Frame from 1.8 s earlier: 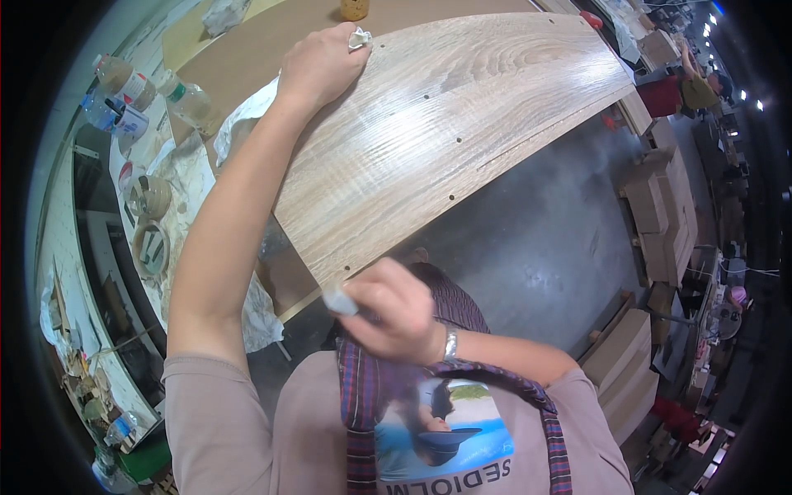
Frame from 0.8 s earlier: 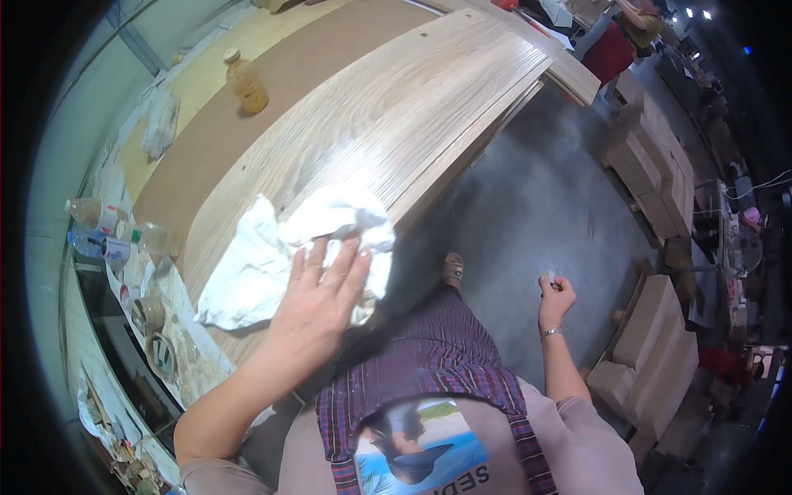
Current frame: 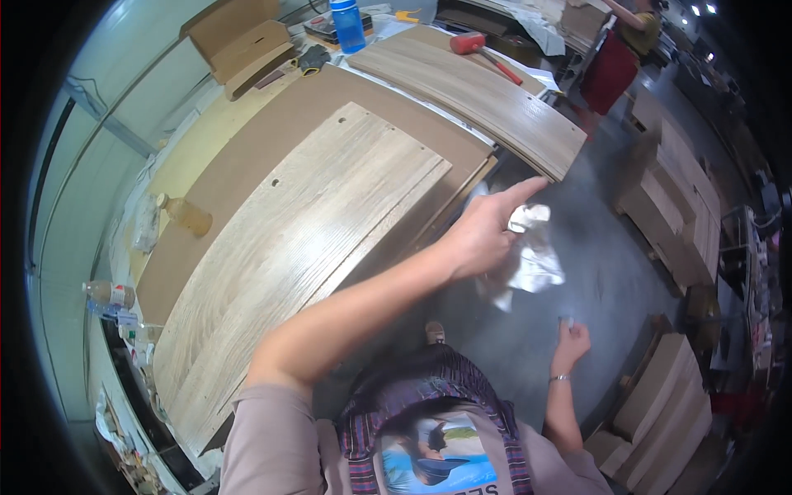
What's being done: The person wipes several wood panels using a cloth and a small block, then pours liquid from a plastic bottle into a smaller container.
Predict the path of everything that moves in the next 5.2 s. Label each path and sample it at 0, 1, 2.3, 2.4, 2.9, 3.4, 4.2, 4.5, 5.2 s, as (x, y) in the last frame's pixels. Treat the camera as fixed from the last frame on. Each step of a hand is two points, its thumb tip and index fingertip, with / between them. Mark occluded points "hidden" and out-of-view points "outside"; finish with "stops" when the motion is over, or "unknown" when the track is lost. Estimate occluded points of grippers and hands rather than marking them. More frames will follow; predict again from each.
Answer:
white cloth: (526, 254) (193, 404) (229, 463) (230, 460) (170, 378) (177, 371) (265, 302) (274, 307) (164, 306)
small grey block: (566, 323) (312, 230) (320, 214) (321, 212) (321, 218) (313, 226) (415, 377) (389, 355) (343, 298)
wood panel with rounded corner: (297, 254) (297, 254) (253, 312) (249, 314) (204, 330) stops
left hand: (510, 237)/(542, 185) (220, 435)/(203, 427) (220, 450)/(209, 442) (217, 447)/(209, 441) (206, 379)/(174, 369) (211, 383)/(184, 365) (280, 339)/(276, 312) (272, 314)/(281, 290) (155, 303)/(149, 301)
right hand: (563, 320)/(568, 323) (313, 234)/(312, 227) (321, 214)/(322, 211) (322, 213)/(323, 210) (321, 219)/(320, 214) (311, 226)/(315, 222) (417, 378)/(421, 376) (389, 355)/(393, 353) (342, 297)/(349, 292)

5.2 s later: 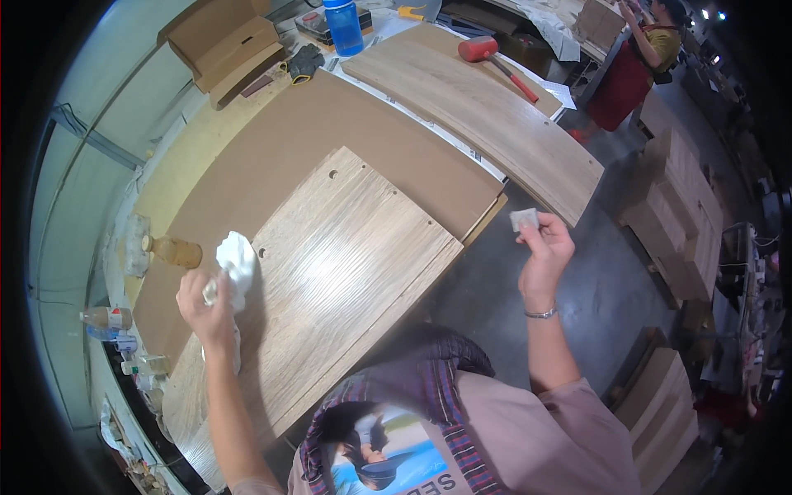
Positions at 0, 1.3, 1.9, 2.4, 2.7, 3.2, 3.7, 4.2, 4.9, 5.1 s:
white cloth: (234, 278) (276, 292) (315, 376) (188, 476) outside outside outside (235, 468) (240, 420) (200, 459)
small grey block: (523, 220) (417, 299) (322, 361) outside outside outside outside (198, 470) (169, 341) (166, 349)
wood panel with rounded corner: (309, 297) (309, 297) (309, 297) (309, 297) (263, 363) (200, 336) (240, 345) (230, 385) stops
left hand: (219, 276)/(210, 274) (279, 307)/(268, 305) (326, 372)/(308, 352) outside outside outside outside (206, 476)/(191, 476) (226, 440)/(203, 427) (186, 460)/(176, 457)
right hand: (523, 220)/(529, 215) (420, 305)/(413, 292) (339, 364)/(328, 351) (321, 411)/(272, 389) (299, 385)/(274, 379) (149, 283)/(154, 266) (203, 293)/(216, 287) (202, 430)/(173, 419) (174, 350)/(171, 346) (168, 355)/(166, 349)

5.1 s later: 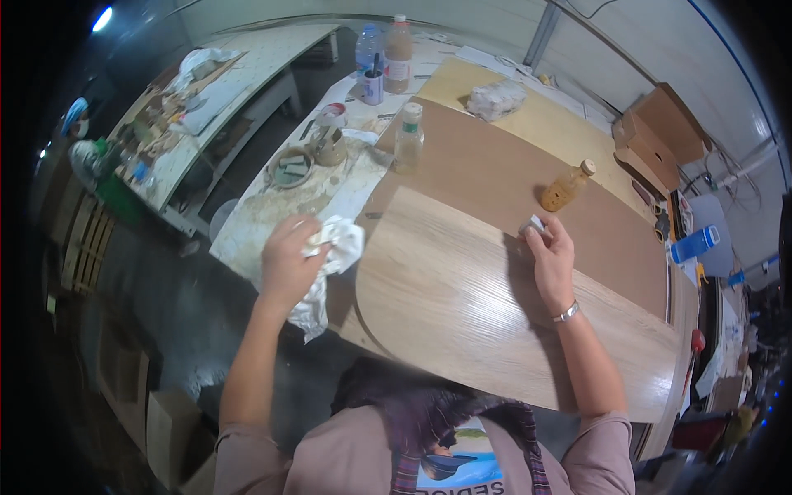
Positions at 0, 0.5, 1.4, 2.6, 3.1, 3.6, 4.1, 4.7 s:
white cloth: (324, 262) (357, 283) stops
small grey block: (537, 224) (467, 228) (424, 213) (347, 173) (307, 204) (304, 207) (309, 203) (309, 203)
small clear bottle with green label: (408, 141) (408, 141) (410, 138) (390, 134) (390, 134) (390, 134) (390, 134) (407, 140)
left hand: (324, 246)/(320, 226) (360, 241)/(367, 204) (412, 162)/(399, 140) (344, 183)/(347, 162) (304, 211)/(304, 200) (309, 213)/(309, 205) (302, 218)/(300, 205) (430, 171)/(427, 140)
right hand: (530, 228)/(530, 221) (465, 232)/(471, 211) (415, 219)/(425, 210) (401, 222)/(414, 211) (404, 219)/(409, 215) (407, 218)/(410, 214) (405, 220)/(408, 217) (411, 123)/(434, 131)

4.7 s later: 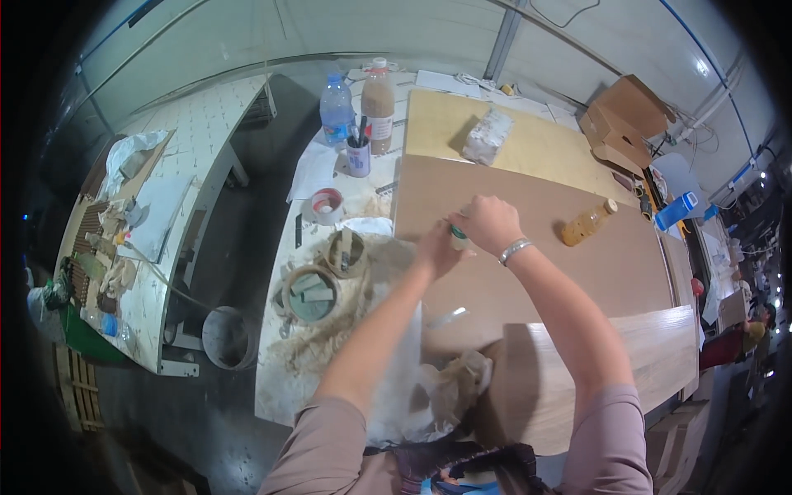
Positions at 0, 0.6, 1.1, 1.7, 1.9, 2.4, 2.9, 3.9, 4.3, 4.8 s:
small clear bottle with green label: (458, 236) (457, 233) (463, 231) (432, 226) (450, 238) stops
white bottle cap: (468, 219) (459, 213) (440, 240) (421, 268) (416, 275) (413, 292) stops
large clear blue plastic bottle: (337, 109) (337, 109) (337, 109) (337, 109) (337, 109) (337, 109) (338, 105) (332, 220) (378, 321) (411, 384)
blue bottle cap: (334, 78) (334, 78) (334, 78) (334, 78) (334, 78) (334, 78) (324, 75) (338, 177) (442, 345) (510, 435)
left hand: (471, 251)/(456, 215) (467, 258)/(463, 223) (466, 257)/(466, 226) (424, 235)/(421, 210) (405, 229)/(410, 200) (327, 139)/(312, 123) (352, 113)/(326, 103) (336, 259)/(330, 180) (361, 348)/(374, 282) (382, 409)/(433, 343)
right hand: (454, 212)/(476, 214) (468, 226)/(477, 216) (478, 220)/(460, 203) (412, 258)/(401, 248) (432, 293)/(421, 285) (438, 347)/(423, 329) (504, 349)/(501, 333) (399, 222)/(428, 199) (426, 350)/(457, 342) (478, 436)/(493, 422)

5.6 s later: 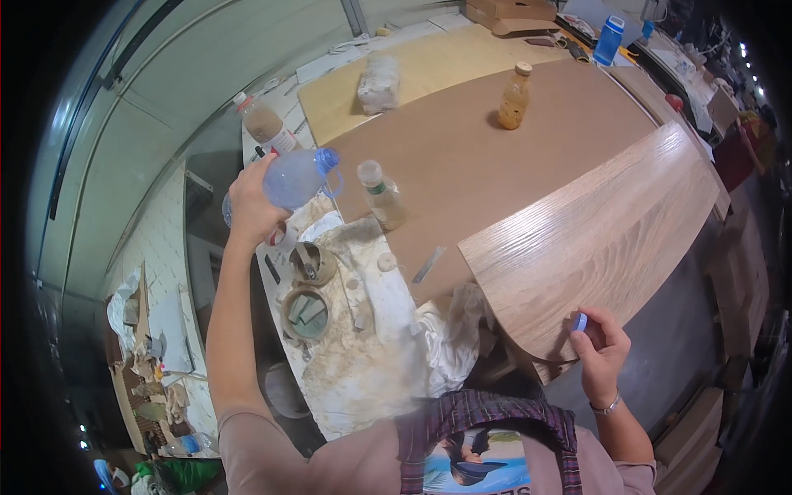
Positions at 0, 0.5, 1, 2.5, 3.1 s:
large clear blue plastic bottle: (282, 183) (294, 175) (291, 170) (277, 165) (274, 164)
left hand: (285, 208)/(277, 159) (290, 199)/(291, 149) (287, 188)/(293, 142) (270, 175)/(289, 133) (269, 172)/(286, 130)

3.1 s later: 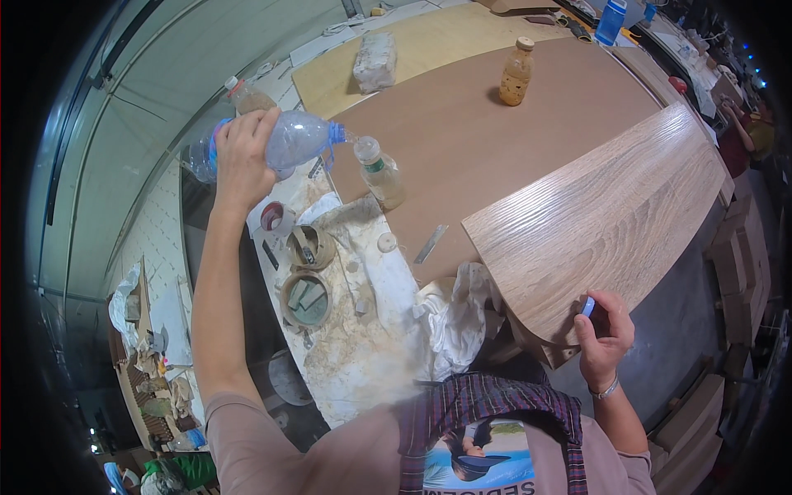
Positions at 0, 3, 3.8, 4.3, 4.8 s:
large clear blue plastic bottle: (265, 146) (259, 133) (262, 123) (270, 113) (280, 103)
left hand: (261, 156)/(277, 111) (255, 148)/(282, 100) (259, 139)/(292, 95) (270, 128)/(306, 90) (280, 118)/(326, 85)

